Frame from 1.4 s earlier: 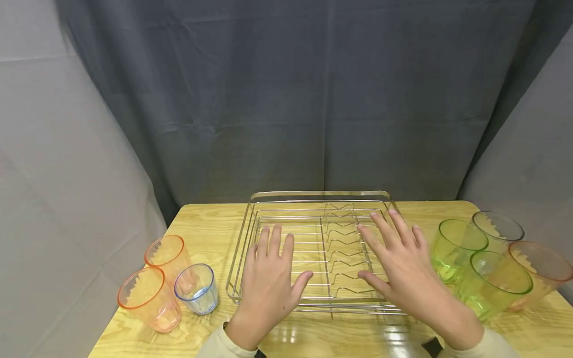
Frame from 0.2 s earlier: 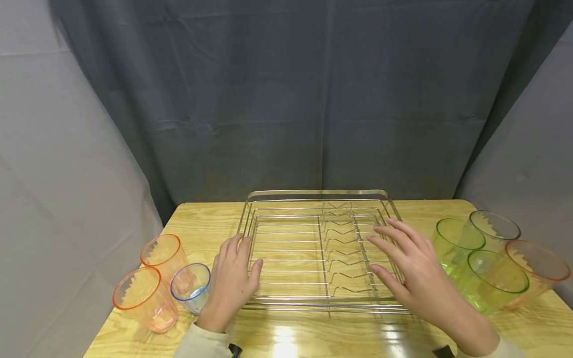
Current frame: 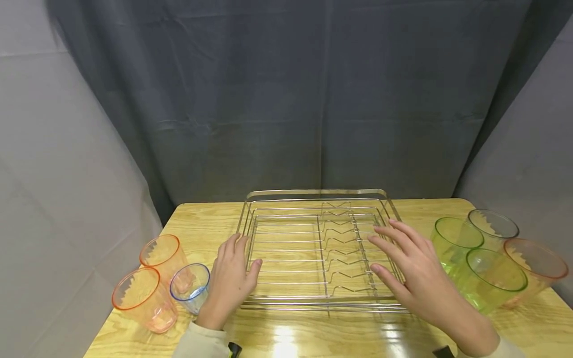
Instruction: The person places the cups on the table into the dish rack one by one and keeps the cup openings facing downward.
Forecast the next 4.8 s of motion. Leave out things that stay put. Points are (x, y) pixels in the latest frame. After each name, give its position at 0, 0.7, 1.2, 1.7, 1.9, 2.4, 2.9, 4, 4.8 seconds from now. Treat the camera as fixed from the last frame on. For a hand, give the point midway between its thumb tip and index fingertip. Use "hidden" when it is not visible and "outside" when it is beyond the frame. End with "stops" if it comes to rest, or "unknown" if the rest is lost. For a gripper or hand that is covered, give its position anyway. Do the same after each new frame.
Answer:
green translucent plastic cup: (490, 282) (490, 282) (490, 282) (490, 282) (490, 282) (490, 282) (466, 278) (471, 285) (473, 291)
left hand: (263, 245) (244, 246) (247, 249) stops
right hand: (374, 248) (394, 250) (428, 247) (463, 248) (474, 247) (477, 255) (473, 262) (468, 271) (474, 275)

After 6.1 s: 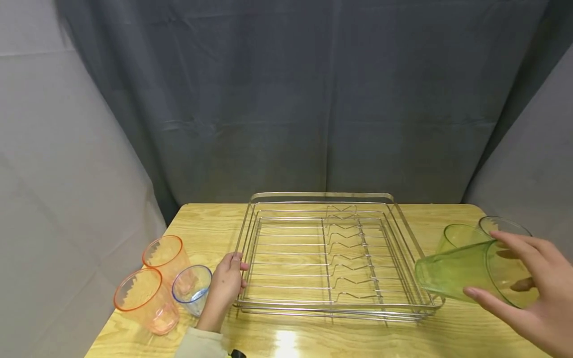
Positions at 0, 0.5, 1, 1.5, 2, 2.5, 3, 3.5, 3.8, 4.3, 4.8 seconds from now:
green translucent plastic cup: (477, 272) (431, 268) (391, 274) (374, 274) (366, 274) (360, 273) (356, 272) (348, 272) (345, 274) stops
left hand: (250, 252) (250, 252) (251, 252) (250, 252) (250, 253) (249, 254) (273, 246) (322, 273) (323, 275) (317, 267) (324, 269)
right hand: (475, 254) (440, 255) (414, 253) (397, 253) (394, 252) (388, 250) (384, 249) (380, 249) (378, 252) (373, 248) (378, 252)

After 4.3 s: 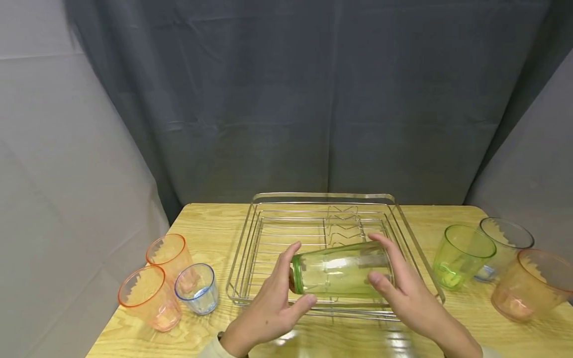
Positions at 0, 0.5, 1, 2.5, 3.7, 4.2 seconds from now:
green translucent plastic cup: (341, 271) (343, 274) (318, 262) (277, 259) (252, 221) (259, 197)
left hand: (317, 265) (324, 267) (297, 261) (264, 259) (244, 215) (257, 184)
right hand: (372, 247) (378, 251) (419, 245) (423, 247) stops

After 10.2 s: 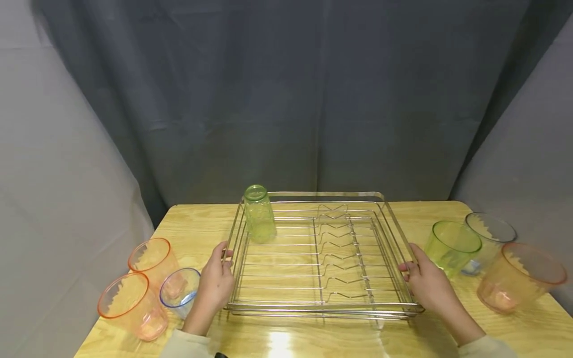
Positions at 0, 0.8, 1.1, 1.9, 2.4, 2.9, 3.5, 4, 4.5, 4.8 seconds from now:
green translucent plastic cup: (451, 248) (451, 248) (451, 248) (451, 248) (451, 248) (451, 248) (451, 248) (451, 248) (429, 256) (424, 255)
right hand: (416, 249) (409, 248) (419, 250) (436, 226) (433, 230) (429, 232) (430, 235) (427, 235) (427, 235) (423, 238)

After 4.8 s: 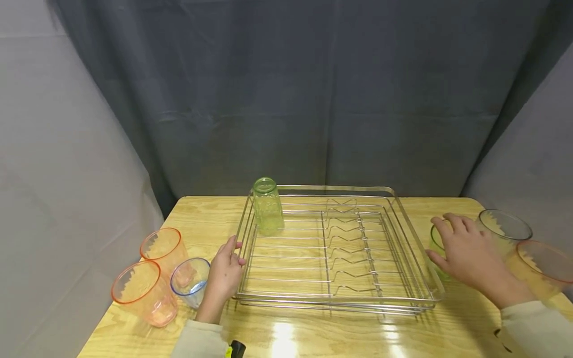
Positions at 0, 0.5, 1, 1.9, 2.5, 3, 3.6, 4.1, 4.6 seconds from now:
green translucent plastic cup: (444, 249) (443, 249) (456, 242) (471, 238) (486, 236) (471, 234) hidden hidden hidden
right hand: (434, 235) (436, 236) (455, 229) (473, 214) (491, 207) (481, 213) (457, 224) (445, 231) (441, 232)

